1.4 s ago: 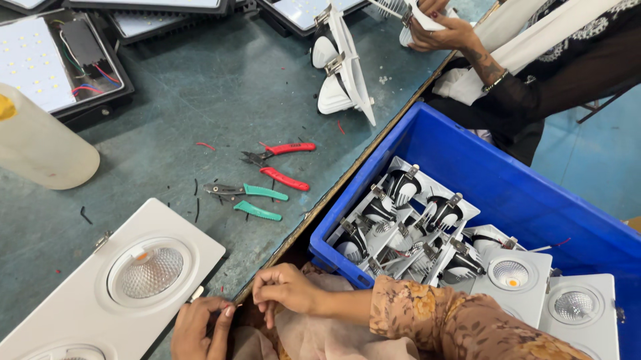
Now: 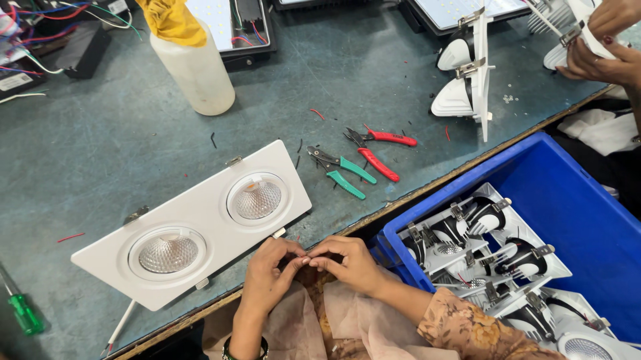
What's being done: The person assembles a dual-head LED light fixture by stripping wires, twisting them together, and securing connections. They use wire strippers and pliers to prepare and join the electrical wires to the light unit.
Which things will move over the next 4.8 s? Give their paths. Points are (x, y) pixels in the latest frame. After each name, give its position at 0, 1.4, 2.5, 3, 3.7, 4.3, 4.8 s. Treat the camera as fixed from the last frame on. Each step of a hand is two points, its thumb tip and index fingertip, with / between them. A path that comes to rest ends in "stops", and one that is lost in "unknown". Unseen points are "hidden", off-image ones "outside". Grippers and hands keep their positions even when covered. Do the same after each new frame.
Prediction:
right hand: (315, 261)/(309, 255) (316, 261)/(316, 266) (316, 272)/(316, 256) (311, 260)/(310, 252) (310, 259)/(309, 250) (314, 256)/(314, 250) (329, 251)/(326, 259)

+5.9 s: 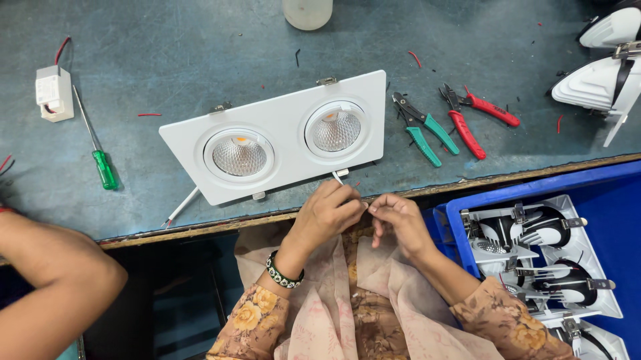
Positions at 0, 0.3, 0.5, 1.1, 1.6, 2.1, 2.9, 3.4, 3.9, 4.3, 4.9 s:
right hand: (374, 208)/(371, 212) (378, 214)/(376, 220) (384, 224)/(381, 229) (374, 214)/(375, 207) (373, 209)/(376, 204) (370, 215)/(367, 221) (370, 206)/(370, 200) (368, 204)/(371, 203) (373, 216)/(368, 227) (371, 215)/(371, 208) (357, 215)/(355, 217)

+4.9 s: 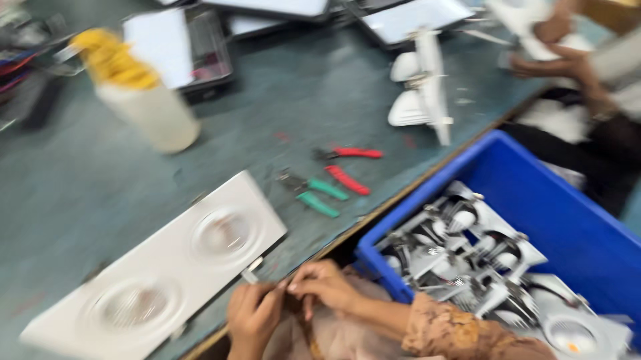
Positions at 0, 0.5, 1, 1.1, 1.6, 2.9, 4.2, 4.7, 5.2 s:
left hand: (279, 286)/(279, 288) (265, 293)/(260, 298) (277, 287)/(274, 283) (275, 288)/(272, 284) (282, 289)/(279, 284) (281, 299)/(280, 295) (284, 299)/(286, 295) (281, 295)/(278, 291) (283, 292)/(277, 290)
right hand: (292, 287)/(292, 289) (450, 203)/(448, 187) (288, 283)/(280, 262) (288, 285)/(281, 270) (294, 280)/(293, 275) (295, 295)/(289, 290) (313, 289)/(317, 292) (295, 289)/(291, 282) (294, 284)/(295, 278)

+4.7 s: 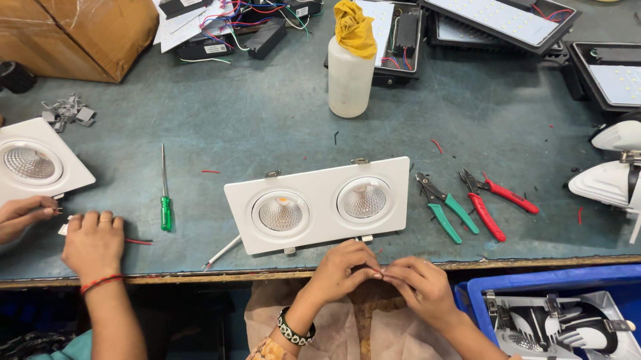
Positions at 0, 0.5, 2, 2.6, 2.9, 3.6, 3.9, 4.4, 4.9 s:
white dual-head LED light fixture: (319, 205) (319, 205) (319, 205) (319, 205) (319, 205) (319, 205) (319, 205) (319, 205) (334, 203)
left hand: (378, 276)/(376, 271) (379, 275)/(375, 270) (379, 278)/(379, 273) (379, 280)/(377, 273) (379, 280)/(373, 275) (384, 282)/(377, 281) (387, 281)/(384, 274) (326, 208)/(316, 188) (341, 188)/(328, 165)
right hand: (390, 279)/(391, 270) (389, 274)/(393, 270) (392, 282)/(392, 273) (393, 276)/(394, 270) (392, 277)/(391, 274) (391, 286)/(392, 290) (390, 303)/(390, 311) (357, 346)/(362, 343) (359, 346)/(361, 336)

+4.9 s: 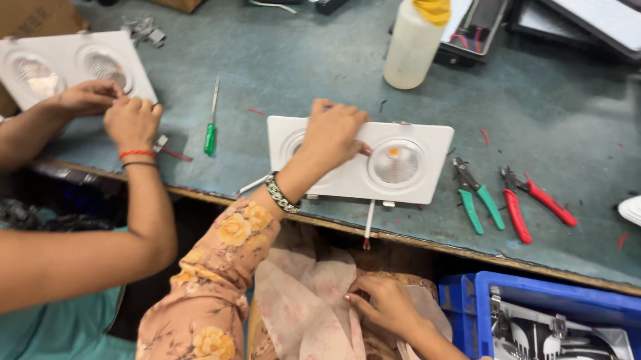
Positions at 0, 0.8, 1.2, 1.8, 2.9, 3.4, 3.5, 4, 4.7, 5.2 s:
white dual-head LED light fixture: (359, 160) (238, 46) (233, 51) stops
white dual-head LED light fixture: hidden hidden hidden hidden (540, 131) (540, 131) (540, 131) (540, 131) (501, 110) (365, 125)
left hand: (369, 149)/(362, 122) (282, 75)/(274, 44) (286, 102)/(277, 75) (350, 164)/(345, 143) (347, 162)/(339, 142) (345, 162)/(339, 144) (346, 161)/(340, 144) (342, 160)/(338, 145) (336, 149)/(328, 135) (283, 135)/(276, 123)
right hand: (348, 299)/(353, 292) (353, 293)/(356, 286) (352, 297)/(355, 287) (354, 300)/(356, 290) (351, 297)/(355, 288) (371, 274)/(368, 275) (398, 254)/(394, 262) (553, 116)/(582, 109) (530, 113)/(526, 101) (390, 117)/(387, 109)

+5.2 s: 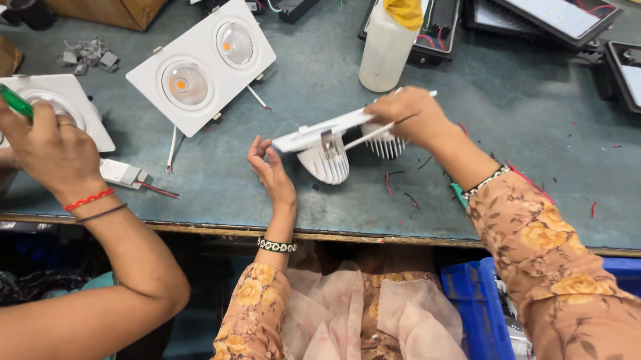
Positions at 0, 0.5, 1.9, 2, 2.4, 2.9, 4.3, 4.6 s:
white dual-head LED light fixture: (353, 132) (367, 149) stops
red-handled wire cutters: (529, 185) (529, 185) (529, 185) (529, 185) (529, 185) (500, 183) (422, 215) (420, 217)
left hand: (271, 150)/(259, 138) (271, 151)/(261, 141) (433, 218)/(433, 212) (429, 217)/(428, 211) (409, 200)/(409, 196) (405, 200)/(406, 195) (392, 196)/(394, 193) (394, 197)/(395, 193)
right hand: (377, 122)/(373, 114) (403, 155)/(399, 144) (444, 215)/(441, 212) (444, 214)/(442, 210) (509, 186)/(539, 173) (491, 201)/(524, 187) (412, 237)/(429, 205) (413, 237)/(427, 205)

